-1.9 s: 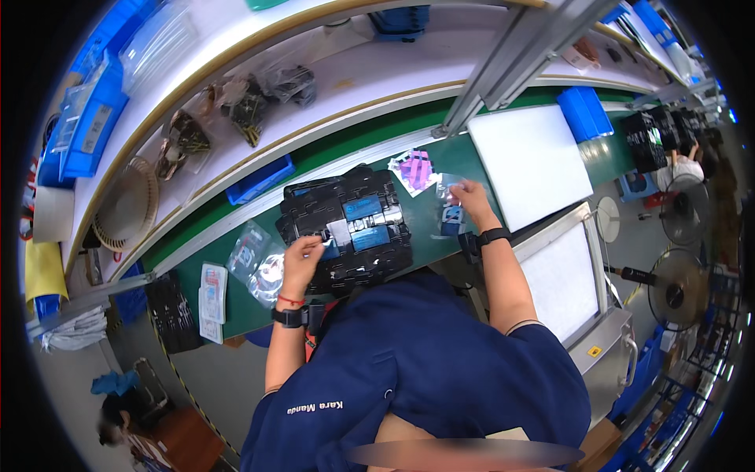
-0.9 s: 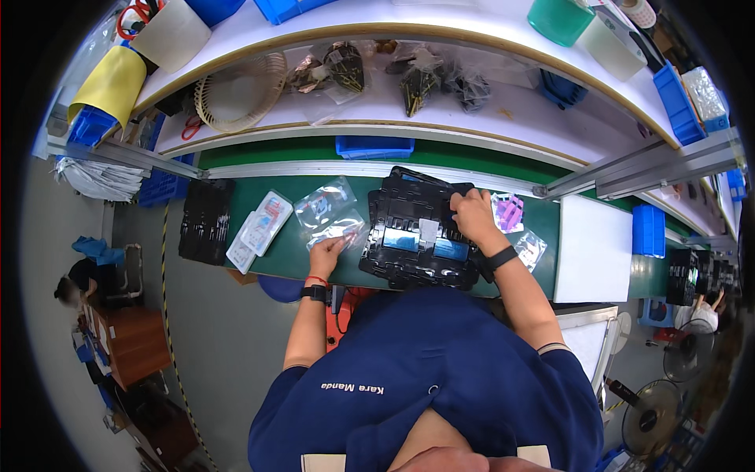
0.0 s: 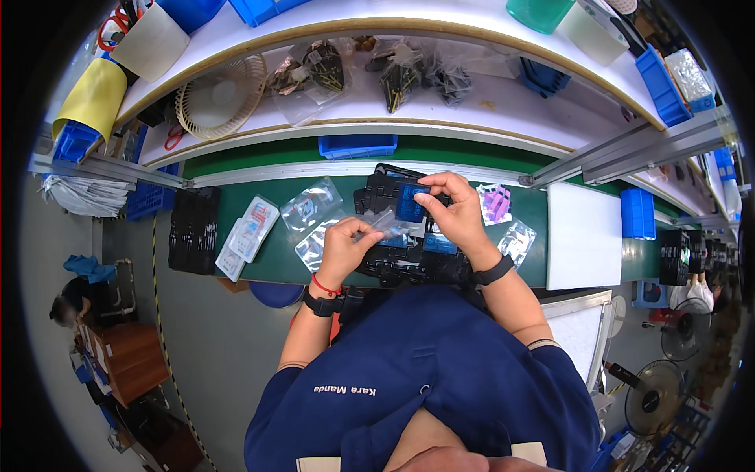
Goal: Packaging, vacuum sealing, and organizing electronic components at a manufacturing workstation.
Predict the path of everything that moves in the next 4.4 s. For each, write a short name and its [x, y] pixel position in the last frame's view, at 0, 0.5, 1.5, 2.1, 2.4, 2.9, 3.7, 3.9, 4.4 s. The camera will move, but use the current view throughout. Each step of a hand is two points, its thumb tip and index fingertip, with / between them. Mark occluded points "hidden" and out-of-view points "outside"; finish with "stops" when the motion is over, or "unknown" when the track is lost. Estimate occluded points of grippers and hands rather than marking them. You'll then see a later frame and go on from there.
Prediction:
clear antistatic bag with blue logo: [385, 225] [395, 228] [423, 200] [430, 215] [425, 196] [436, 194] [433, 208] [443, 208] [453, 213]
blue display module: [412, 203] [399, 231] [413, 210] [419, 223] [422, 198] [424, 192] [423, 216] [432, 218] [438, 230]
left hand: [380, 235]/[373, 235] [380, 216]/[392, 215] [389, 212]/[396, 203] [403, 219]/[403, 217] [399, 218]/[395, 182] [407, 212]/[417, 199] [400, 200]/[415, 206] [408, 209]/[418, 209] [416, 225]/[422, 221]
right hand: [419, 198]/[424, 184] [414, 210]/[415, 194] [446, 192]/[445, 191] [439, 207]/[440, 205] [460, 205]/[462, 199] [467, 188]/[468, 191] [459, 203]/[457, 195] [463, 197]/[464, 191] [461, 195]/[464, 190]

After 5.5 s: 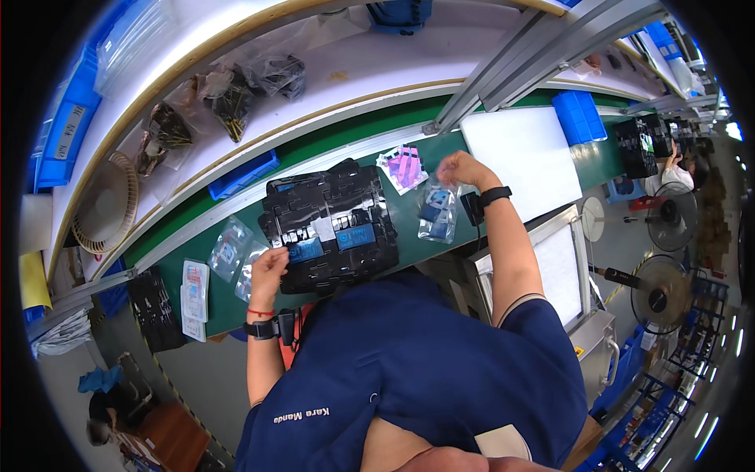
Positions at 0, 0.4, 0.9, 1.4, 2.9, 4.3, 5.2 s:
clear antistatic bag with blue logo: [249, 275] [253, 266] [257, 267] [253, 272] [291, 250] [273, 248] [287, 248]
blue display module: [355, 237] [355, 237] [355, 237] [351, 230] [283, 234] [274, 253] [286, 256]
left hand: [285, 257]/[286, 251] [264, 270]/[264, 265] [272, 281]/[261, 269] [263, 281]/[261, 271] [291, 262]/[282, 266] [290, 263]/[284, 234] [274, 245]/[277, 239]
right hand: [441, 178]/[439, 177] [445, 207]/[445, 208] [371, 223]/[367, 209] [357, 236]/[350, 225] [308, 212]/[299, 203] [299, 230]/[294, 226] [321, 228]/[315, 227]

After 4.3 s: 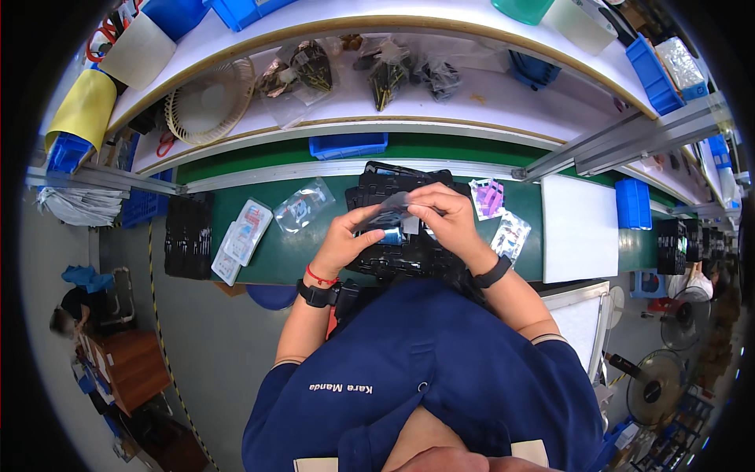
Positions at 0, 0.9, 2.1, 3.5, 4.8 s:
clear antistatic bag with blue logo: [388, 212] [417, 218] [436, 235] [376, 207] [406, 219]
blue display module: [390, 216] [408, 222] [415, 238] [397, 205] [416, 217]
left hand: [384, 236]/[386, 209] [377, 213]/[381, 210] [404, 223]/[404, 220] [375, 208]/[378, 206] [390, 201]/[394, 196]
right hand: [414, 208]/[411, 203] [440, 213]/[436, 210] [429, 213]/[429, 214] [439, 210]/[432, 201] [442, 222]/[443, 208]

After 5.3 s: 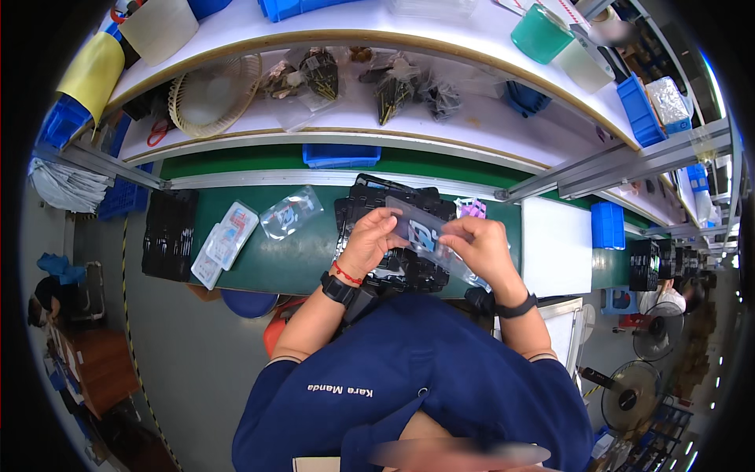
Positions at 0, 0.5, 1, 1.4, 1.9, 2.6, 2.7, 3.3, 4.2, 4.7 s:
clear antistatic bag with blue logo: [421, 234] [446, 234] [479, 266] [489, 250] stops
clear antistatic bag with blue logo: [290, 212] [290, 212] [290, 206] [290, 218] [306, 216] [369, 230] [378, 229] [379, 231] [446, 245] [500, 268]
blue display module: [415, 232] [444, 232] [476, 272] hidden hidden hidden hidden hidden hidden hidden
blue display module: [376, 242] [376, 242] [376, 242] [363, 241] [365, 235] [397, 207] [401, 208] [377, 239] [439, 264] [495, 282]
left hand: [391, 218]/[398, 215] [415, 237]/[423, 236] [304, 232]/[297, 215] [299, 236]/[295, 232] [298, 229]/[296, 230] [363, 245]/[351, 244] [367, 245]/[355, 244] [364, 226]/[374, 224] [423, 252]/[426, 251] [467, 262]/[465, 261]
right hand: [445, 234]/[447, 230] [473, 247]/[471, 242] [487, 251]/[488, 242] [367, 250]/[364, 235] [366, 252]/[364, 239] [403, 201]/[408, 190] [404, 204]/[410, 193] [396, 220]/[406, 211] [441, 262]/[451, 245] [491, 278]/[493, 273]

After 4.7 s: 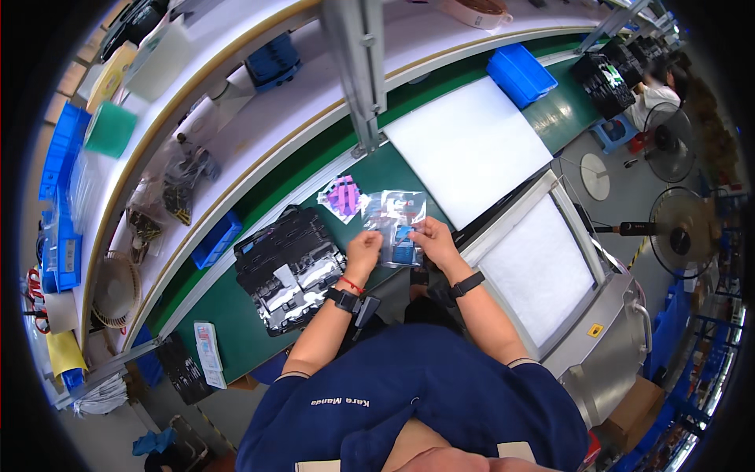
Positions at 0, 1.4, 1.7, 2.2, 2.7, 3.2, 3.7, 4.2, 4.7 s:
clear bag with blue module inside: hidden hidden hidden hidden hidden hidden hidden [487, 272] [460, 242]
clear antistatic bag with blue logo: hidden hidden [390, 222] [390, 222] [390, 222] [390, 219] [459, 266] [502, 268] [499, 274]
clear antistatic bag with blue logo: [375, 212] [395, 225] [513, 218] [568, 233] stops
clear antistatic bag with blue logo: [402, 227] [542, 206] [557, 211] stops
blue display module: hidden hidden hidden hidden [371, 231] [380, 229] [438, 241] [501, 256] [502, 265]
blue display module: hidden [400, 247] [518, 236] [562, 241] [559, 245] [567, 241] stops
blue display module: [402, 247] [534, 218] [551, 219] stops
left hand: [380, 238]/[380, 236] [374, 234]/[370, 231] [496, 226]/[492, 222] [488, 231]/[486, 221] [378, 242]/[342, 233] [387, 241]/[363, 234] [439, 287]/[454, 264] [492, 263]/[497, 247] [460, 238]/[464, 224]
right hand: [411, 237]/[411, 230] [544, 215]/[548, 215] [541, 223]/[543, 219] [559, 237]/[559, 234] [565, 239]/[582, 244] [496, 234]/[502, 225] [458, 278]/[451, 250] [499, 265]/[500, 261] [499, 274]/[500, 270]

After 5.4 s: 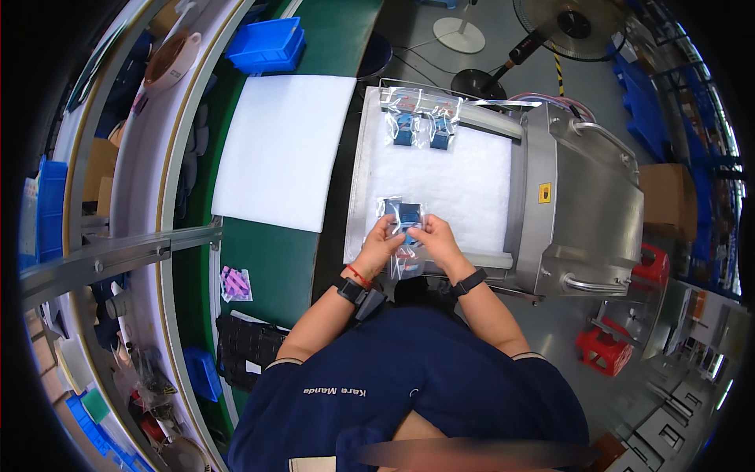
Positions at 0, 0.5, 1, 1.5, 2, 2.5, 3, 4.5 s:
clear bag with blue module inside: [408, 236] [438, 231] stops
sealer wire clamp bar: [431, 86] [431, 86] [431, 86] [431, 86] [431, 86] [431, 86] [428, 92] [433, 108]
sealer wire clamp bar: hidden [429, 272] [429, 272] [427, 253] stops
left hand: [403, 235]/[400, 218] [389, 264]/[400, 251] [395, 282]/[401, 254] [400, 269]/[404, 244] [388, 263]/[395, 252] [396, 271]/[393, 251] [374, 269]/[368, 258] [300, 291]/[299, 288]
right hand: [408, 230]/[410, 226] [443, 228]/[463, 213] [430, 274]/[424, 261] [440, 256]/[437, 252] [452, 265]/[453, 264] [461, 169]/[463, 170] [479, 106]/[476, 105] [578, 256]/[585, 272]

